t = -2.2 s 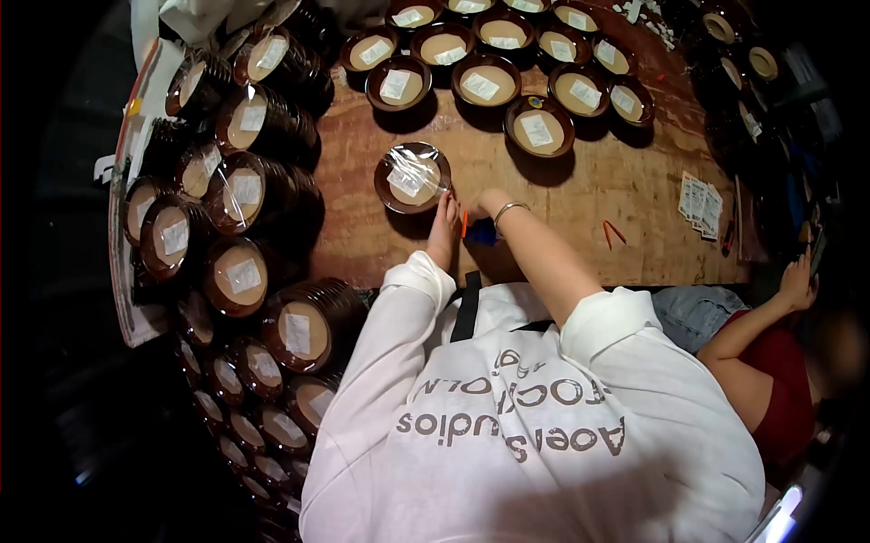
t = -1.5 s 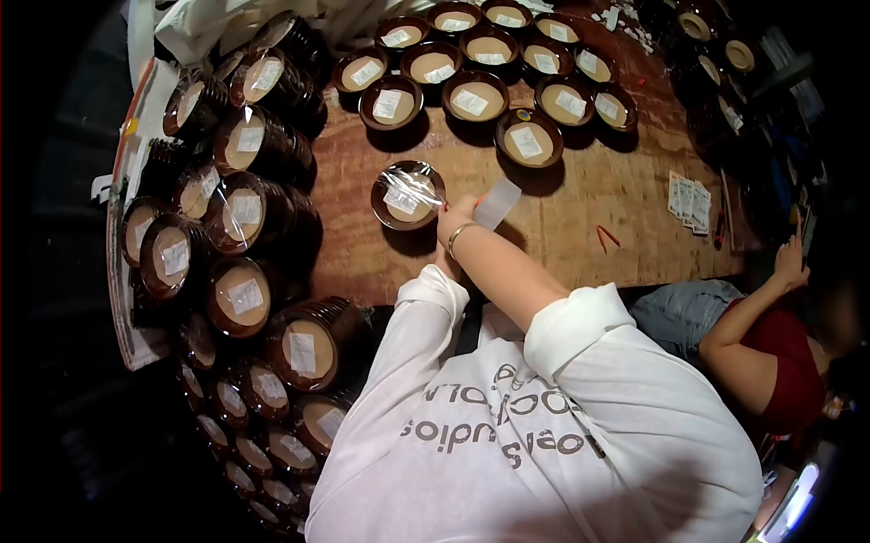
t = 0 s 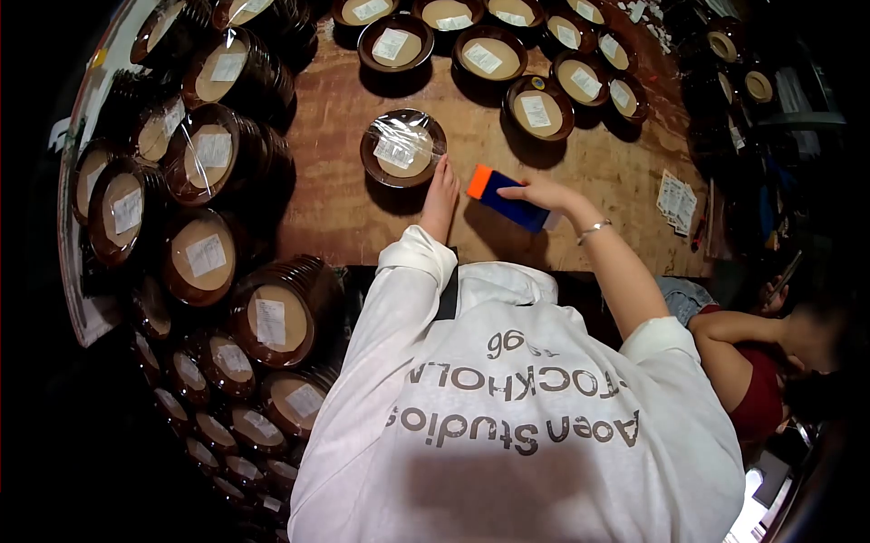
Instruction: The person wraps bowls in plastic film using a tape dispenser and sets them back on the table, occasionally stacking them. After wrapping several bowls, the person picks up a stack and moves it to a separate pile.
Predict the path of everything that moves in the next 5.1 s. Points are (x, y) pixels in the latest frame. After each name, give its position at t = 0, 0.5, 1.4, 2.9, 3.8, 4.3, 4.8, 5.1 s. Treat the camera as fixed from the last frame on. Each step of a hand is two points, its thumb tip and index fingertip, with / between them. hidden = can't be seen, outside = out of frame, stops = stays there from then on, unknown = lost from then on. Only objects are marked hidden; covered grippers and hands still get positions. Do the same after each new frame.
film-wrapped brown bowl stack: (404, 148) (404, 147) (404, 147) (402, 148) (176, 354) (207, 498) (220, 499) (220, 498)
orange and blue tape dispenser: (511, 198) (499, 189) (509, 157) (506, 201) stops
left hand: (451, 195)/(454, 173) (450, 196)/(454, 174) (437, 198)/(442, 180) (382, 166)/(393, 164) (209, 398)/(204, 368) (226, 509)/(221, 492) (231, 505)/(228, 491) (235, 507)/(235, 486)
right hand: (499, 195)/(511, 203) (478, 175)/(494, 179) (468, 172)/(473, 162) (417, 150)/(408, 154) (201, 329)/(198, 305) (206, 480)/(205, 462) (180, 401)/(186, 388) (178, 396)/(185, 383)

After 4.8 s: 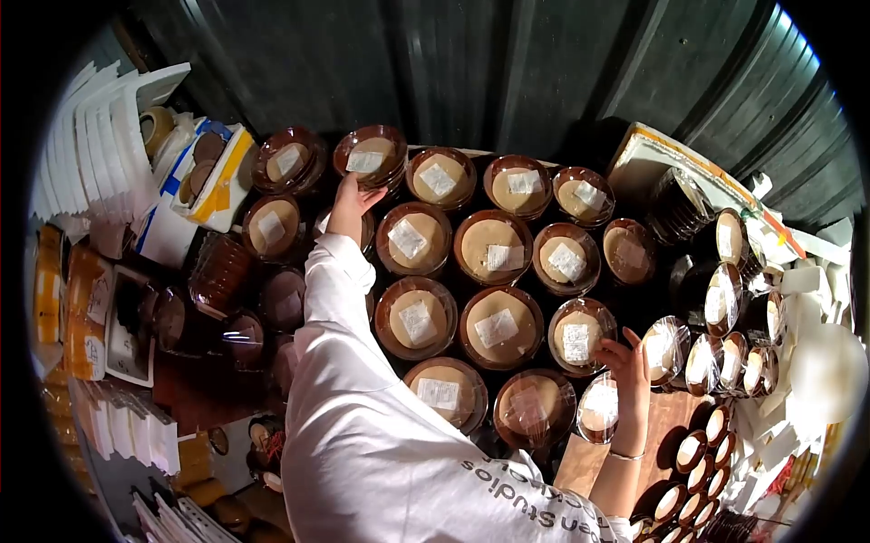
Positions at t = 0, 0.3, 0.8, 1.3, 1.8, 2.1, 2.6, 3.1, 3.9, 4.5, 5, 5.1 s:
orange and blue tape dispenser: (589, 524) (589, 524) (589, 524) (589, 524) (589, 524) (589, 524) (589, 524) (589, 524) (595, 521) outside outside outside
brown bowl stack with yellow sticker: (630, 532) (630, 532) (630, 532) (630, 532) (629, 531) (622, 536) (631, 468) (624, 473) stops
left hand: (355, 168)/(372, 175) (348, 169)/(370, 187) (343, 163)/(349, 176) (672, 354)/(672, 314) (637, 526)/(635, 520) (625, 510)/(625, 502) (633, 455)/(630, 441) (613, 462)/(611, 447) (614, 477)/(609, 460) outside outside outside
right hand: (641, 346)/(624, 331) (642, 343)/(625, 329) (652, 402)/(639, 388) (647, 516)/(640, 509) (619, 538)/(615, 537) outside (638, 472)/(634, 473) (638, 485)/(634, 492) (582, 513)/(585, 521) outside outside outside

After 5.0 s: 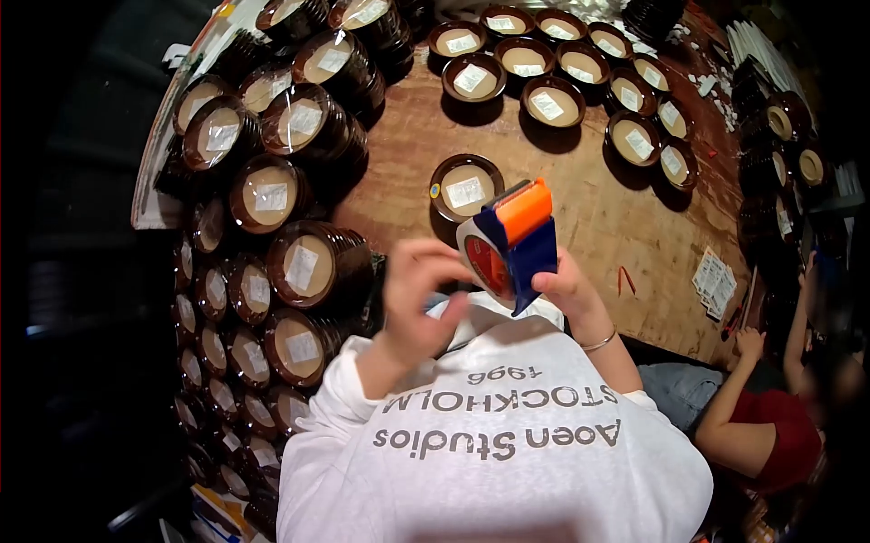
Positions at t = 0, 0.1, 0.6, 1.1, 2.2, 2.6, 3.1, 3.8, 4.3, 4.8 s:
orange and blue tape dispenser: (510, 247) (508, 253) (503, 257) (538, 268) (505, 110) (525, 116) (547, 139) (561, 183) (577, 235) (531, 219)
left hand: (470, 296)/(463, 268) (444, 246)/(424, 236) (469, 213)/(445, 230) (342, 153)/(343, 169) (414, 189)/(416, 201) (428, 197)/(429, 199) (443, 191)/(442, 197) (472, 227)/(470, 184) (459, 225)/(475, 185) (494, 232)/(511, 213)
right hand: (537, 280)/(509, 255) (531, 295)/(504, 264) (525, 301)/(499, 267) (576, 302)/(548, 279) (494, 107)/(512, 100) (508, 109)/(526, 108) (537, 132)/(555, 130) (563, 183)/(568, 186) (573, 235)/(581, 241) (524, 218)/(531, 210)

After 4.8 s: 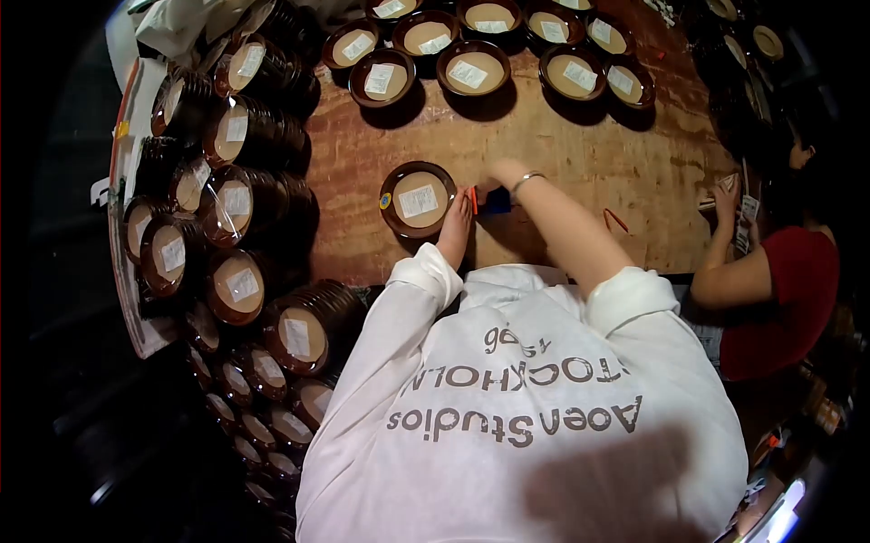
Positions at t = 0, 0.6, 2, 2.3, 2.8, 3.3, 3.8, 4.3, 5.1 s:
orange and blue tape dispenser: (492, 201) (505, 179) (536, 196) (477, 187) (467, 224) (465, 291) (467, 304) (464, 293) (469, 290)
left hand: (461, 227)/(471, 202) (462, 226)/(471, 202) (388, 180)/(383, 185) (407, 214)/(396, 217) (377, 212)/(373, 178) (406, 326)/(410, 286) (405, 402)/(386, 369) (447, 397)/(413, 363) (447, 370)/(426, 321)
right hand: (483, 206)/(489, 192) (461, 206)/(455, 190) (552, 184)/(542, 203) (498, 176)/(482, 189) (469, 272)/(459, 229) (475, 328)/(458, 288) (475, 342)/(460, 307) (474, 337)/(460, 300) (483, 335)/(469, 297)

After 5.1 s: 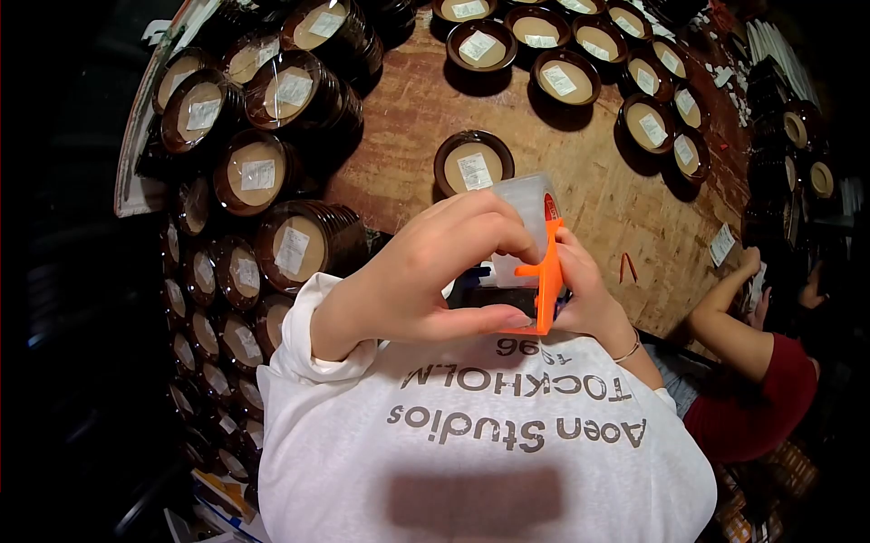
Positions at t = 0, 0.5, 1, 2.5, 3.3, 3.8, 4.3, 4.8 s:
orange and blue tape dispenser: (527, 261) (524, 261) (518, 262) (674, 241) (552, 94) (596, 132) (591, 162) (569, 155)
brown bowl stack with yellow sticker: (473, 167) (473, 167) (473, 167) (473, 167) (473, 167) (474, 169) (472, 166) (456, 139)
left hand: (519, 321)/(527, 260) (511, 345)/(517, 262) (513, 295)/(524, 253) (307, 98)/(322, 107) (425, 175)/(426, 178) (440, 166)/(441, 164) (496, 214)/(493, 186) (469, 168)/(457, 146)
right hand: (520, 310)/(527, 266) (519, 313)/(521, 267) (519, 313)/(517, 267) (700, 283)/(672, 242) (546, 85)/(577, 80) (593, 131)/(615, 125) (586, 162)/(603, 170) (569, 141)/(567, 155)

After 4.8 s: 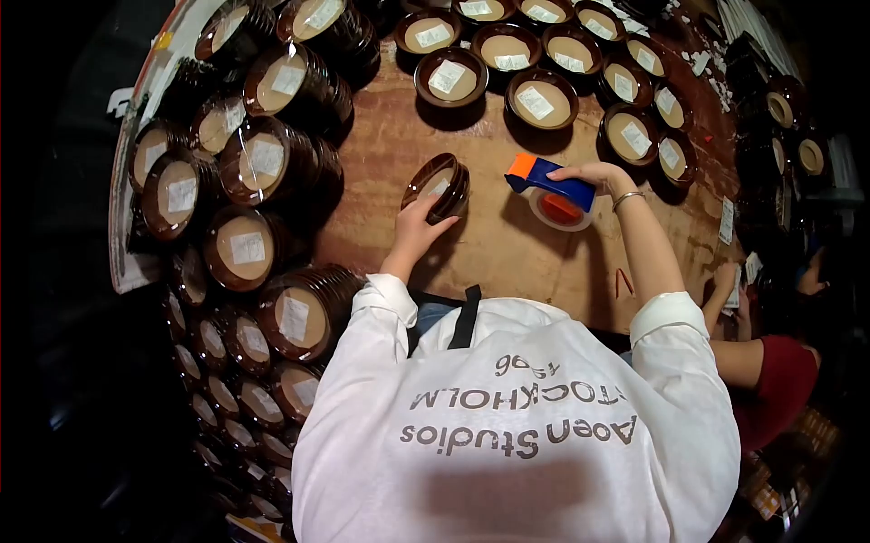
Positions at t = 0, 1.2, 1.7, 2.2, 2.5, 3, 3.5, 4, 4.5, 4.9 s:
orange and blue tape dispenser: (552, 190) (487, 221) (481, 193) (474, 184) (472, 255) (508, 260) (519, 276) (501, 255) (492, 239) (544, 241)
brown bowl stack with yellow sticker: (436, 190) (426, 162) (429, 144) (431, 169) (434, 172) (440, 174) (443, 175) (449, 178) (448, 179) (442, 172)
left hand: (453, 218)/(438, 196) (394, 171)/(389, 160) (401, 155)/(389, 134) (419, 172)/(402, 175) (423, 184)/(421, 191) (428, 187)/(434, 201) (428, 191)/(436, 206) (472, 220)/(474, 173) (468, 201)/(478, 169) (454, 191)/(468, 161)
right hand: (550, 177)/(551, 188) (501, 195)/(486, 210) (501, 166)/(482, 180) (486, 161)/(471, 179) (474, 240)/(466, 262) (502, 255)/(507, 268) (513, 271)/(522, 283) (481, 243)/(489, 248) (475, 238)/(489, 230) (493, 255)/(504, 237)

